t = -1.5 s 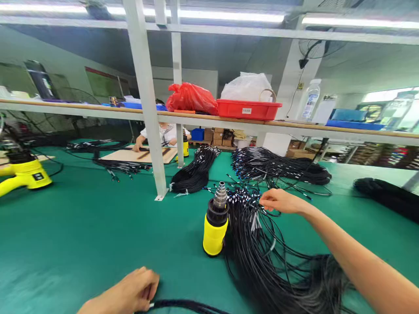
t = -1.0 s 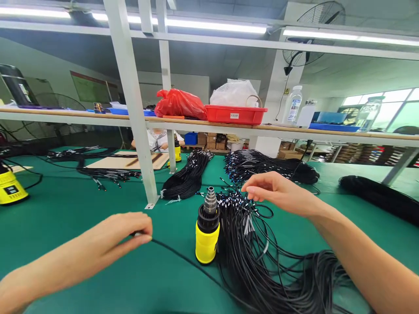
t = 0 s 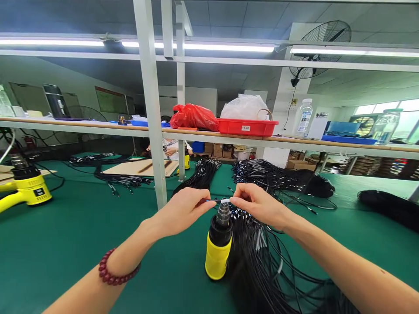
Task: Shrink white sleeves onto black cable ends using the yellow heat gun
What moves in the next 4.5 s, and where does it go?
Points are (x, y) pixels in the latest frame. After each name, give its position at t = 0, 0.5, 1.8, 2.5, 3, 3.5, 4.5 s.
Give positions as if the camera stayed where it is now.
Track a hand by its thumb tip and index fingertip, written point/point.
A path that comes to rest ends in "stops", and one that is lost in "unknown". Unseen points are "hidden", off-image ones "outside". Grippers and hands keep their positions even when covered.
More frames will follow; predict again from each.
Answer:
left hand: (217, 202)/(202, 212) (219, 191)/(210, 208) (219, 191)/(212, 205) (218, 197)/(212, 200) (217, 193)/(210, 208) (216, 196)/(211, 199) (216, 198)/(213, 199)

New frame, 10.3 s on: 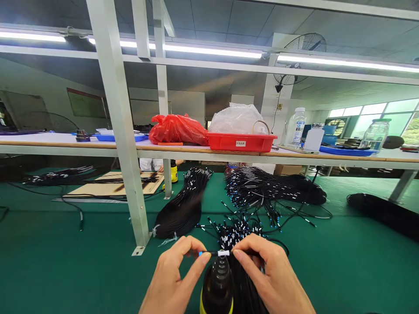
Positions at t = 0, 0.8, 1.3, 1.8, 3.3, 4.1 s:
left hand: (209, 248)/(205, 265) (209, 250)/(205, 264) (211, 250)/(205, 265) (209, 249)/(206, 261) (209, 249)/(209, 258) (202, 243)/(197, 272)

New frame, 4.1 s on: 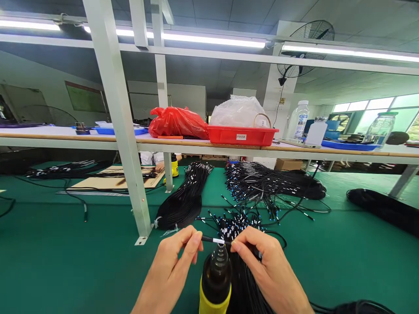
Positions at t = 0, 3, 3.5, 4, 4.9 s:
black cable with white sleeve: hidden (220, 293) (221, 258) (223, 245) (224, 241)
left hand: (201, 233)/(196, 260) (207, 303)/(219, 303) (202, 267)/(210, 257) (206, 242)/(195, 265) (211, 238)/(204, 252)
right hand: (235, 238)/(235, 258) (241, 303)/(229, 271) (236, 255)/(242, 275) (232, 242)/(244, 257) (233, 240)/(240, 253)

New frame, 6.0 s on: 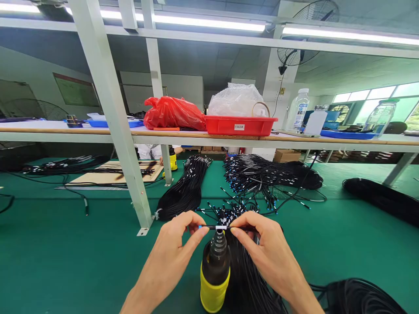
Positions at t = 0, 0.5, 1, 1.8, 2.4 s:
left hand: (207, 224)/(205, 234) (205, 225)/(201, 238) (205, 227)/(203, 233) (205, 223)/(196, 247) (203, 220)/(193, 247)
right hand: (236, 228)/(231, 235) (233, 228)/(232, 239) (234, 229)/(232, 238) (232, 230)/(233, 248) (230, 230)/(234, 252)

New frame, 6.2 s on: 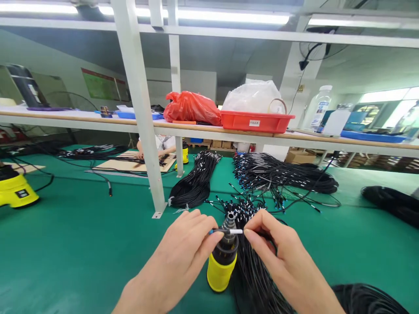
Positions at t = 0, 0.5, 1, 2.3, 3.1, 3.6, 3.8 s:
black cable with white sleeve: (236, 231) (234, 217) stops
left hand: (219, 235)/(217, 245) (218, 209)/(210, 231) (220, 209)/(217, 223) (220, 207)/(215, 222) (218, 207)/(212, 225) (219, 207)/(216, 221) (218, 207)/(212, 228)
right hand: (247, 229)/(249, 245) (242, 216)/(246, 228) (241, 215)/(245, 225) (245, 216)/(242, 222) stops

